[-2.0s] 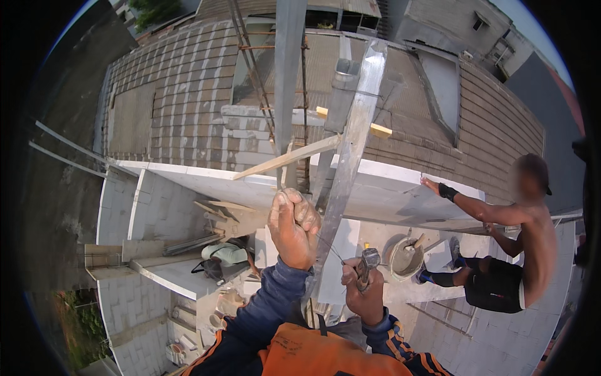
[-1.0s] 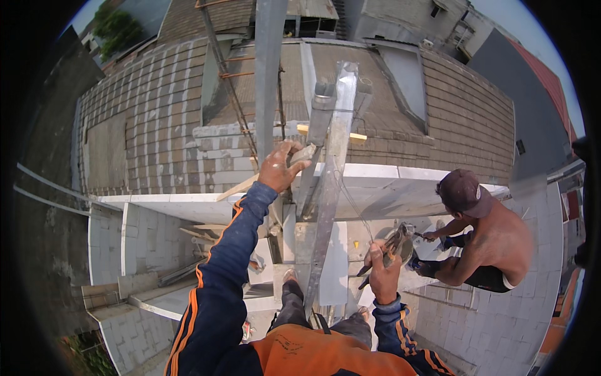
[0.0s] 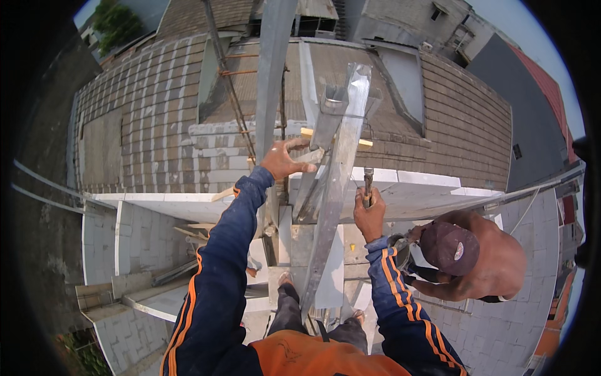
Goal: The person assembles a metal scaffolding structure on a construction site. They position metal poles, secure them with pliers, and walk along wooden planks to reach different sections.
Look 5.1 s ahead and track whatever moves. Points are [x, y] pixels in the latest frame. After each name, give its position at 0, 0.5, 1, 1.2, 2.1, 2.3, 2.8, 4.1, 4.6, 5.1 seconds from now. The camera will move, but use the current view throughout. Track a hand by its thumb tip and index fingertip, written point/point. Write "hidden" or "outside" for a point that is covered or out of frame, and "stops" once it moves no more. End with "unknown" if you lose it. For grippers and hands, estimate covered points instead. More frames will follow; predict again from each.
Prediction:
metal pliers with dark handles: [368, 186] hidden hidden hidden [353, 179] [356, 170] [359, 165] [299, 197] [291, 178] [301, 184]
left hand: [313, 171]/[304, 143] [315, 172]/[309, 124] [313, 171]/[304, 146] [313, 171]/[304, 153] [313, 170]/[307, 161] [313, 171]/[305, 162] [322, 181]/[307, 159] [306, 175]/[306, 154] [280, 175]/[284, 163] [294, 168]/[296, 158]
right hand: [359, 192]/[361, 194] [334, 176]/[338, 167] [326, 172]/[325, 168] [329, 172]/[326, 168] [330, 177]/[328, 169] [325, 175]/[326, 172] [333, 172]/[324, 168] [299, 201]/[308, 185] [288, 186]/[302, 173] [294, 185]/[305, 174]

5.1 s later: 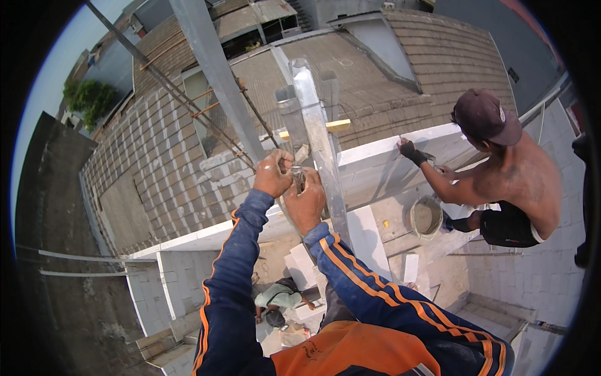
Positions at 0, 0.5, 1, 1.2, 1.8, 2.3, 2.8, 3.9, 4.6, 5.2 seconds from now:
metal pliers with dark handles: [300, 181] [304, 182] [307, 176] [306, 176] [308, 177] [304, 191] [349, 302] [339, 283] [334, 283] [331, 272]
left hand: [290, 170]/[288, 160] [292, 171]/[292, 161] [290, 171]/[296, 161] [290, 170]/[294, 162] [291, 163]/[289, 157] [297, 168]/[292, 159] [304, 165]/[289, 159] [314, 145]/[293, 124] [310, 139]/[307, 126] [309, 139]/[307, 126]
right hand: [293, 184]/[300, 171] [294, 173]/[297, 173] [298, 171]/[304, 169] [295, 171]/[300, 168] [298, 171]/[305, 167] [291, 191]/[288, 188] [334, 294]/[327, 293] [338, 295]/[327, 278] [333, 296]/[324, 282] [330, 286]/[321, 270]

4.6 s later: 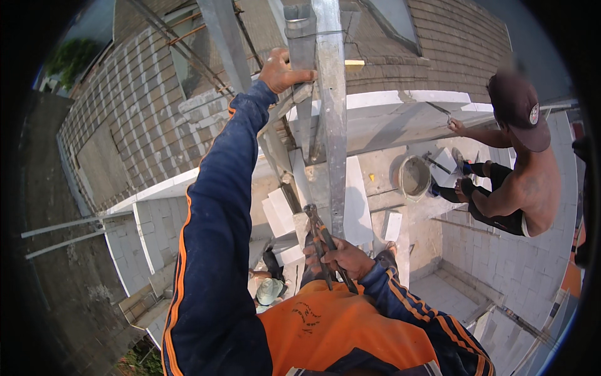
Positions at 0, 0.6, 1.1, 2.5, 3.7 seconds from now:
metal pliers with dark handles: [324, 243] [322, 231] [312, 207] [293, 157] [295, 152]
left hand: [312, 76]/[309, 61] [312, 76]/[309, 62] [312, 77]/[308, 64] [293, 101]/[281, 61] [289, 109]/[287, 101]
right hand: [323, 258]/[312, 240] [321, 248]/[310, 227] [309, 226]/[300, 204] [282, 173]/[282, 153] [289, 170]/[289, 147]

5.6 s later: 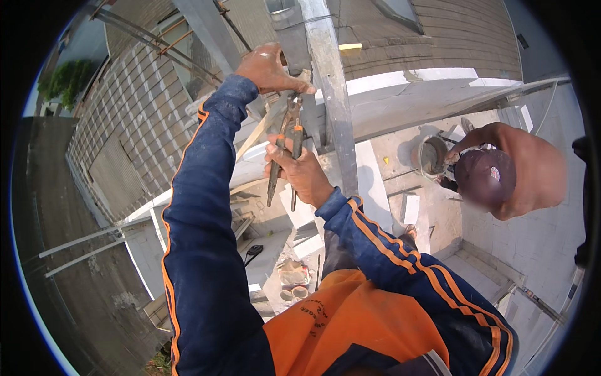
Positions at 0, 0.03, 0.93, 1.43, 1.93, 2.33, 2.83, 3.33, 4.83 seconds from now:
metal pliers with dark handles: [288, 141] [289, 140] [300, 142] [300, 135] [307, 141] [304, 136] [299, 132] [301, 141] [299, 141]
left hand: [308, 94]/[273, 60] [308, 95]/[274, 60] [313, 94]/[290, 62] [310, 95]/[283, 67] [312, 95]/[277, 73] stops
right hand: [270, 148]/[268, 143] [272, 148]/[270, 143] [286, 164]/[303, 135] [299, 162]/[301, 155] [318, 141]/[286, 158] [303, 162]/[304, 160] [279, 149]/[282, 157] [292, 166]/[283, 166] [298, 164]/[278, 148]

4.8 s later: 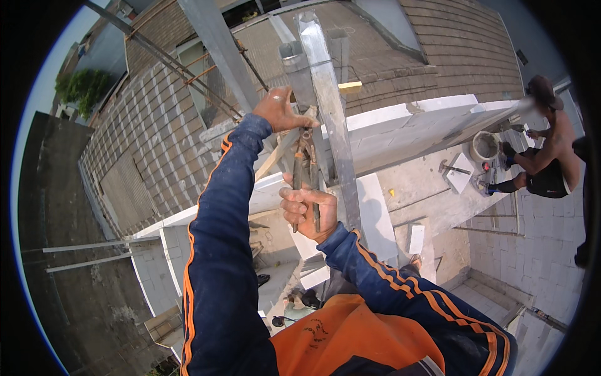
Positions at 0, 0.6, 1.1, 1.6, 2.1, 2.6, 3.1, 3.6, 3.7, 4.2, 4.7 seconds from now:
metal pliers with dark handles: [305, 171] [312, 172] [310, 179] [294, 168] [328, 262] [474, 246] [503, 245] [492, 291] [489, 298] [508, 294] [514, 208]
left hand: [316, 128]/[287, 106] [315, 127]/[287, 99] [281, 148]/[284, 147] [260, 172]/[274, 169] [295, 194]/[292, 179] [340, 202]/[316, 203] [297, 193]/[274, 191] [296, 196]/[263, 198] [294, 196]/[262, 197] [304, 199]/[276, 203] [319, 207]/[292, 214]
right hand: [304, 191]/[287, 176] [324, 184]/[300, 171] [312, 192]/[286, 179] [289, 205]/[289, 187] [350, 291]/[335, 272] [472, 263]/[476, 249] [507, 258]/[509, 246] [497, 301]/[497, 292] [495, 307]/[495, 299] [508, 306]/[513, 297] [520, 223]/[520, 211]

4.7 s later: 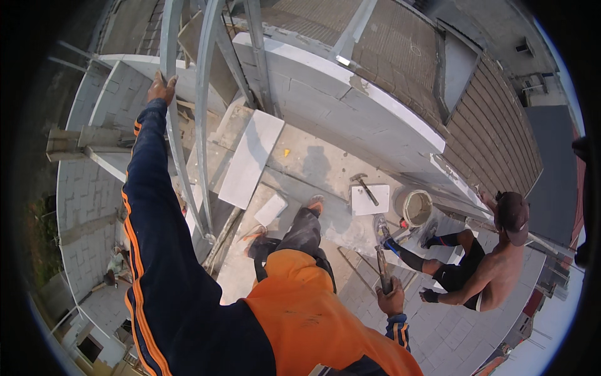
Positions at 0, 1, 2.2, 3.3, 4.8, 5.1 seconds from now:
metal pliers with dark handles: [383, 268] [329, 176] [301, 216] [275, 172] [247, 200] [237, 232]
large white concrete block: [252, 159] [252, 159] [248, 165] [249, 167] [309, 138] [308, 134]
left hand: [175, 76]/[157, 70] [318, 227]/[314, 229] [288, 217]/[290, 212] [265, 170]/[268, 170] [238, 195]/[235, 192] [224, 231]/[222, 228]
right hand: [378, 291]/[388, 280] [350, 183]/[343, 170] [249, 156]/[245, 141] [253, 156]/[241, 142] [332, 158]/[335, 141] [329, 152]/[331, 134]

